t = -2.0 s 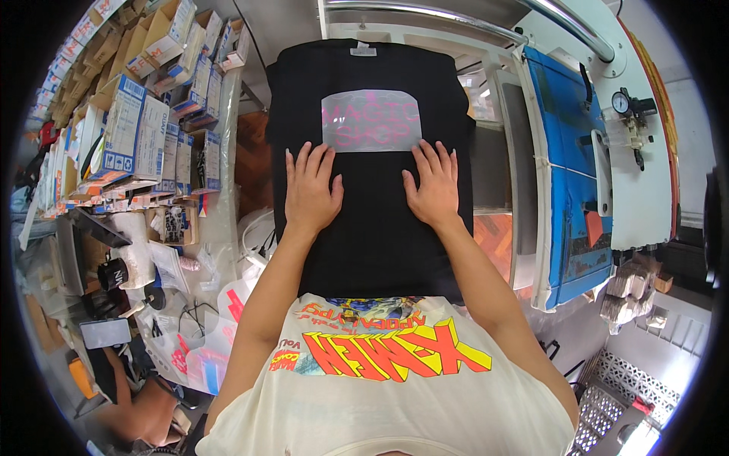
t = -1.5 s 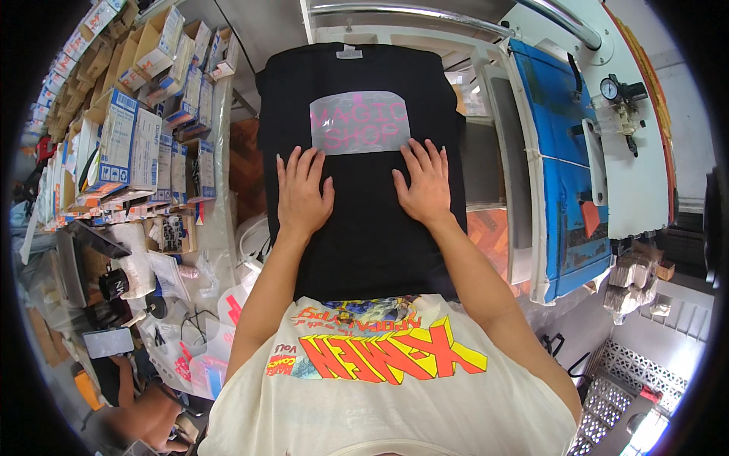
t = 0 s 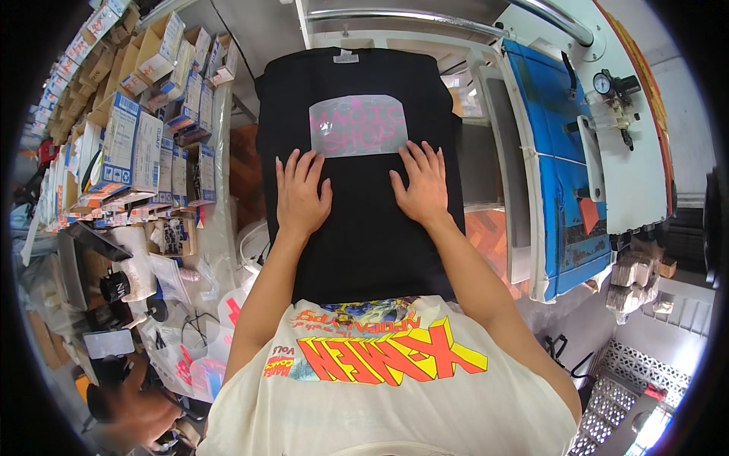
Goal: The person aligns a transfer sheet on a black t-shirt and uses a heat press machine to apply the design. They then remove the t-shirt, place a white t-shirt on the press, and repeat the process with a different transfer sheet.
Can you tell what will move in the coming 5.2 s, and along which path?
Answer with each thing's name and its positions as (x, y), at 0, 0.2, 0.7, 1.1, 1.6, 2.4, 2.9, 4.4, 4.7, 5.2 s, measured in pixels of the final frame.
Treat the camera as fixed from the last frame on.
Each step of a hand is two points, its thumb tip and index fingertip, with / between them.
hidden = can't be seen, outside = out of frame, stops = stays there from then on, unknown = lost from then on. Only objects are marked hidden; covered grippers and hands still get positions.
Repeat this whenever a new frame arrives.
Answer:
left hand: (325, 180)/(321, 156) (325, 179)/(320, 154) (326, 177)/(320, 153) (323, 177)/(319, 152) (325, 177)/(318, 152) (245, 127)/(255, 136) (235, 122)/(242, 118) (233, 138)/(229, 130) (289, 158)/(290, 147) (316, 166)/(319, 152)

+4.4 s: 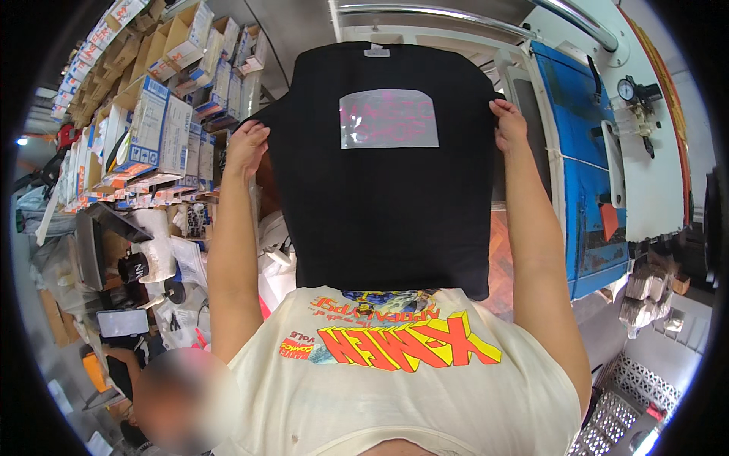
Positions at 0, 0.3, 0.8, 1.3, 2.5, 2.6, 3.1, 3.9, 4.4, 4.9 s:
black t-shirt: (387, 171) (390, 173) (390, 173) (390, 173) (385, 171) (388, 170) (370, 293) stops
blue heat press head with control panel: (590, 166) (590, 166) (590, 166) (590, 166) (590, 166) (590, 166) (590, 166) (547, 165) (422, 215) (368, 253)
left hand: (263, 130)/(259, 122) (320, 152)/(321, 140) (346, 161)/(350, 147) (348, 160)/(350, 147) (249, 118)/(248, 126) (253, 112)/(255, 120) (311, 171)/(306, 159) (303, 223)/(296, 211) (326, 317)/(325, 311) (350, 344)/(349, 341)
right hand: (487, 103)/(492, 101) (449, 147)/(456, 132) (432, 166)/(434, 144) (433, 159)/(433, 142) (492, 102)/(487, 96) (500, 101)/(493, 97) (634, 217)/(638, 216) (590, 218)/(601, 211) (474, 254)/(562, 228) (406, 239)/(489, 219)

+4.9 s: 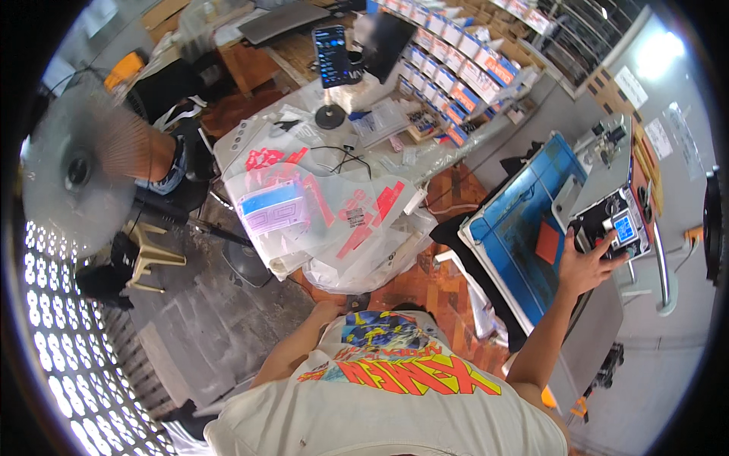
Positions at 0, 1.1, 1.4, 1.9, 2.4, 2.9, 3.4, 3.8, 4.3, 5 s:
blue heat press head with control panel: (544, 222) (491, 408) (491, 408) (491, 408) hidden hidden hidden hidden hidden hidden
left hand: (343, 311)/(341, 310) outside outside outside (275, 453)/outside outside outside outside outside outside
right hand: (572, 226)/(615, 224) (261, 389)/(257, 380) (281, 449)/(276, 443) (289, 450)/(276, 449) (262, 434)/(256, 437) (259, 454)/(259, 453) outside outside/(239, 455) (224, 455)/(223, 452) (215, 452)/(215, 450)

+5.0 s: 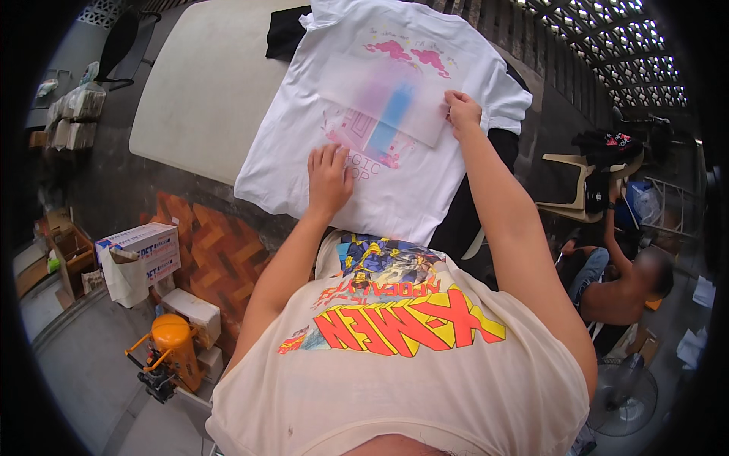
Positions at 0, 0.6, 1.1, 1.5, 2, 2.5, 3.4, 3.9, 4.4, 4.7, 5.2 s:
large translucent transfer film: (385, 97) (386, 97) (380, 80) (376, 88) (376, 125) (373, 127) (381, 113) (382, 110) (393, 104) (393, 95) (377, 98)
left hand: (350, 171)/(347, 149) (353, 155)/(342, 129) (352, 156)/(342, 129) (356, 152)/(350, 127) (355, 136)/(351, 112) (302, 108)/(304, 110) (324, 90)/(319, 88) (323, 81)/(317, 80) (410, 170)/(417, 147) (385, 127)/(388, 116) (342, 88)/(341, 83)
right hand: (444, 92)/(445, 94) (449, 93)/(449, 94) (439, 54)/(440, 54) (430, 56)/(429, 56) (430, 199)/(430, 202) (430, 188)/(429, 194) (432, 185)/(430, 191) (429, 183)/(430, 191) (415, 135)/(415, 140) (427, 130)/(416, 137) (416, 143)/(413, 140)

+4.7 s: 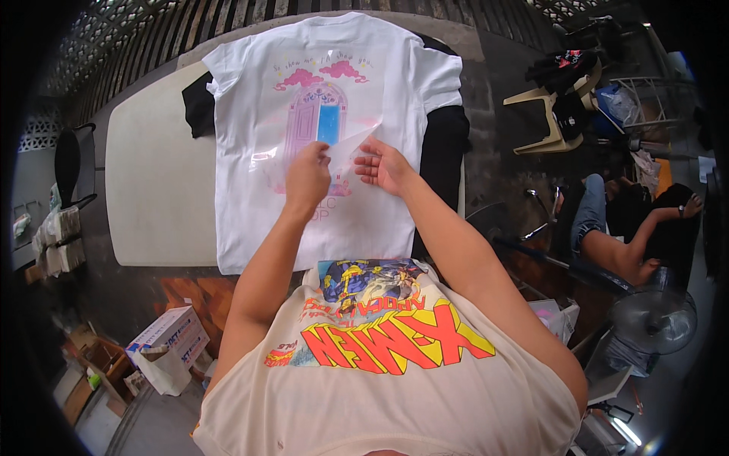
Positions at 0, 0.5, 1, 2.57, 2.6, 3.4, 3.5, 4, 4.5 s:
large translucent transfer film: (317, 128) (309, 130) (292, 126) (313, 125) (311, 128) (264, 160) (256, 167) (236, 192) (227, 197)
left hand: (325, 158)/(324, 146) (274, 134)/(271, 129) (247, 146)/(243, 144) (292, 103)/(293, 105) (288, 107)/(289, 109) (223, 182)/(226, 182) (211, 188)/(214, 187) (172, 203)/(175, 201) (166, 212)/(169, 209)
right hand: (368, 140)/(361, 150) (363, 157)/(362, 154) (364, 160)/(362, 154) (374, 192)/(384, 166) (376, 198)/(386, 172) stops

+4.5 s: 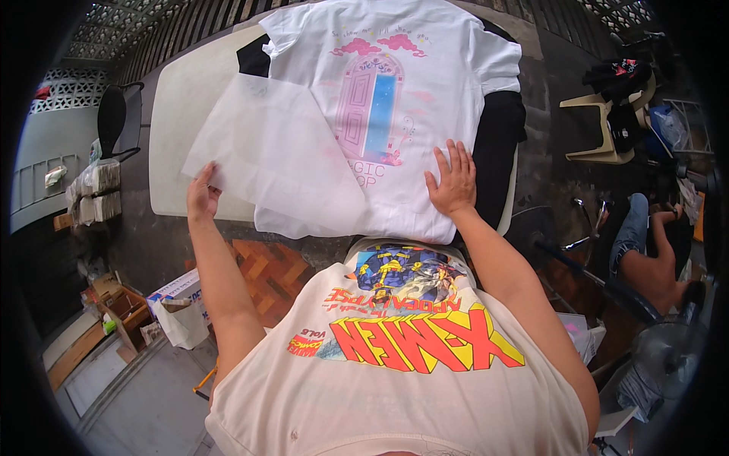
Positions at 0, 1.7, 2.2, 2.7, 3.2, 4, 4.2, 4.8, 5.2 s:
black t-shirt: hidden (417, 446) (417, 446) (417, 446) (417, 446) (417, 446) outside outside outside
large translucent transfer film: (273, 157) (471, 324) (440, 383) hidden hidden hidden hidden hidden hidden
left hand: (208, 165)/(212, 162) (370, 130)/(359, 97) (458, 147)/(440, 104) outside outside (460, 434)/(449, 426) outside/(433, 453) outside outside
right hand: (429, 173)/(438, 149) (449, 363)/(454, 362) (414, 385)/(416, 384) outside outside outside outside outside outside

